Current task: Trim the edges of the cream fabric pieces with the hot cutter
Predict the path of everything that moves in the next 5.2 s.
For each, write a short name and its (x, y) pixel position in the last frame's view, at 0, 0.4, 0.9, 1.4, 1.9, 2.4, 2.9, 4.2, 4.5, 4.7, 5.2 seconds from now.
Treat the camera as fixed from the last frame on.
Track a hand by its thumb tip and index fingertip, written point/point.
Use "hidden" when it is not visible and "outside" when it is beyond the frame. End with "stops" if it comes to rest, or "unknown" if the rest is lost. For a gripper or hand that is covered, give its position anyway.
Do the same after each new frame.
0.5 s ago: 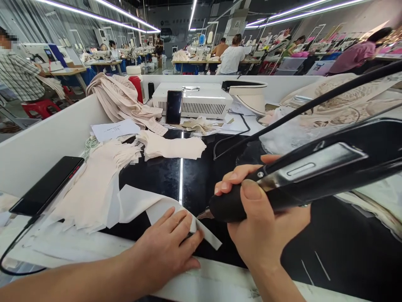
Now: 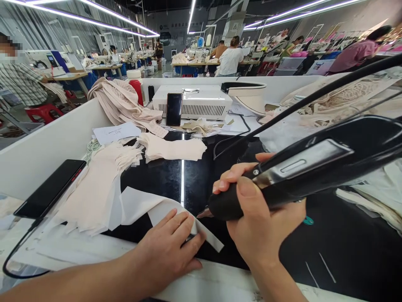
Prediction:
black hot cutter: (305, 172) (285, 171) (301, 191) (297, 186) (302, 179) (290, 189) (322, 202) (312, 207) (304, 210) (301, 202) (293, 193)
cream fabric piece: (160, 210) (160, 209) (163, 209) (164, 214) (166, 217) (174, 217) (183, 211) (183, 207) stops
left hand: (208, 264)/(203, 233) (207, 263)/(204, 233) (202, 260)/(195, 229) (209, 269)/(198, 237) (210, 270)/(202, 241) (162, 221)/(174, 225) (177, 214)/(177, 214) (203, 233)/(205, 228) (206, 236)/(210, 231) stops
right hand: (227, 171)/(258, 159) (219, 173)/(248, 162) (224, 185)/(258, 173) (225, 184)/(257, 167) (224, 177)/(256, 164) (237, 178)/(269, 164) (256, 186)/(284, 173) (264, 198)/(291, 179) (273, 204)/(292, 178) (271, 197)/(294, 175) (258, 182)/(285, 166)

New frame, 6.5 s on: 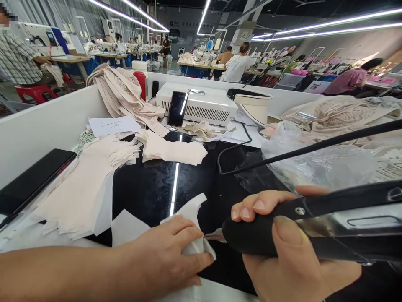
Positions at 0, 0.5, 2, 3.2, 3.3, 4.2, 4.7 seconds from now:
black hot cutter: (336, 224) (355, 253) (343, 229) (327, 234) (326, 234) (311, 209) (320, 193)
cream fabric piece: (179, 226) (184, 253) (189, 258) stops
left hand: (205, 278)/(211, 254) (192, 252)/(196, 240) (192, 243)/(197, 233) (187, 248)/(196, 235) stops
right hand: (263, 201)/(299, 188) (284, 228)/(309, 209) (269, 209)/(294, 193) unknown

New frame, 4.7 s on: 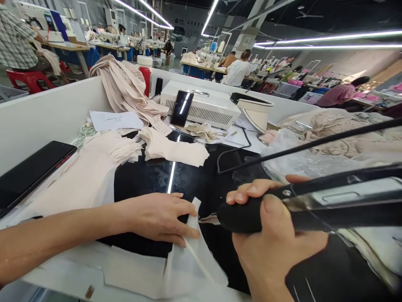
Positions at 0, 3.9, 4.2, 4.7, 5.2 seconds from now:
black hot cutter: (327, 201) (391, 181) stops
cream fabric piece: (188, 260) (124, 247) (174, 144) (173, 147) (174, 148)
left hand: (187, 246)/(196, 237) (160, 180)/(141, 183) (176, 118)/(160, 127) (158, 148)/(158, 152) (149, 144)/(161, 145)
right hand: (256, 184)/(290, 178) (168, 222)/(179, 231) (198, 151)/(191, 156) (184, 154)/(185, 149) (185, 159)/(186, 151)

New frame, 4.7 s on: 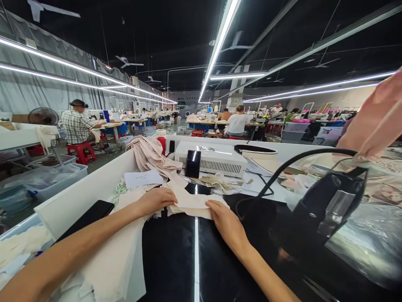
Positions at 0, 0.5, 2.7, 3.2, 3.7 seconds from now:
cream fabric piece: (190, 202) (191, 204) (198, 206) stops
cream fabric piece: (119, 247) (119, 247) (121, 238) outside outside
left hand: (177, 202)/(177, 207) (169, 199)/(179, 199) (140, 202)/(136, 197) (187, 244)/(172, 248) (221, 280)/(194, 270)

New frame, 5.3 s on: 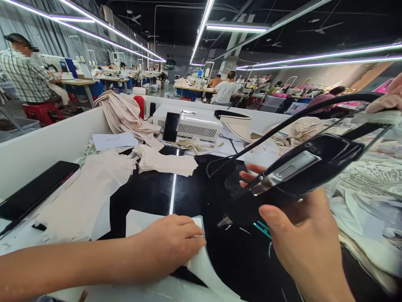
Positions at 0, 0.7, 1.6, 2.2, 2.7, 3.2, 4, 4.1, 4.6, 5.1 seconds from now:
black hot cutter: (292, 174) (256, 166) (258, 168) (253, 167) (255, 167) (254, 167) (261, 164) (261, 164) (308, 178) (362, 224)
cream fabric piece: (182, 243) (179, 242) (174, 242) (174, 241) (174, 242) (173, 243) (167, 242) (167, 241) (167, 226) (161, 222)
left hand: (190, 248)/(201, 248) (208, 251)/(207, 238) (203, 254)/(202, 237) (205, 254)/(203, 236) (204, 255)/(202, 235) (203, 256)/(203, 235) (200, 254)/(200, 234) (200, 252)/(200, 234) (191, 226)/(192, 214) (206, 261)/(208, 261)
right hand: (248, 193)/(264, 172) (226, 168)/(257, 153) (229, 175)/(256, 157) (229, 175)/(255, 156) (231, 174)/(261, 155) (229, 174)/(258, 156) (227, 178)/(245, 173) (226, 177)/(244, 173) (255, 186)/(279, 185) (281, 223)/(318, 194)

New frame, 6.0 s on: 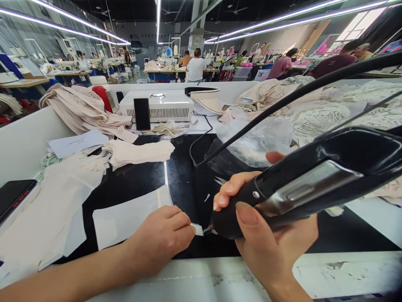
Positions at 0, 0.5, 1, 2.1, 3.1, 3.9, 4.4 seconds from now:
black hot cutter: (305, 183) (305, 184) (302, 178) (304, 183) (291, 194) (286, 194) (284, 185)
cream fabric piece: (143, 214) (143, 214) (141, 216) (142, 214) (146, 215) (148, 215) (148, 221)
left hand: (194, 231)/(188, 237) (194, 231)/(192, 234) (190, 234)/(189, 237) (193, 231)/(194, 232) (185, 228)/(180, 236) (177, 224)/(183, 231) (179, 235)/(187, 238)
right hand: (234, 196)/(267, 157) (235, 193)/(271, 155) (234, 189)/(259, 180) (233, 191)/(270, 156) (236, 191)/(274, 153) (236, 190)/(273, 150) (226, 185)/(266, 151)

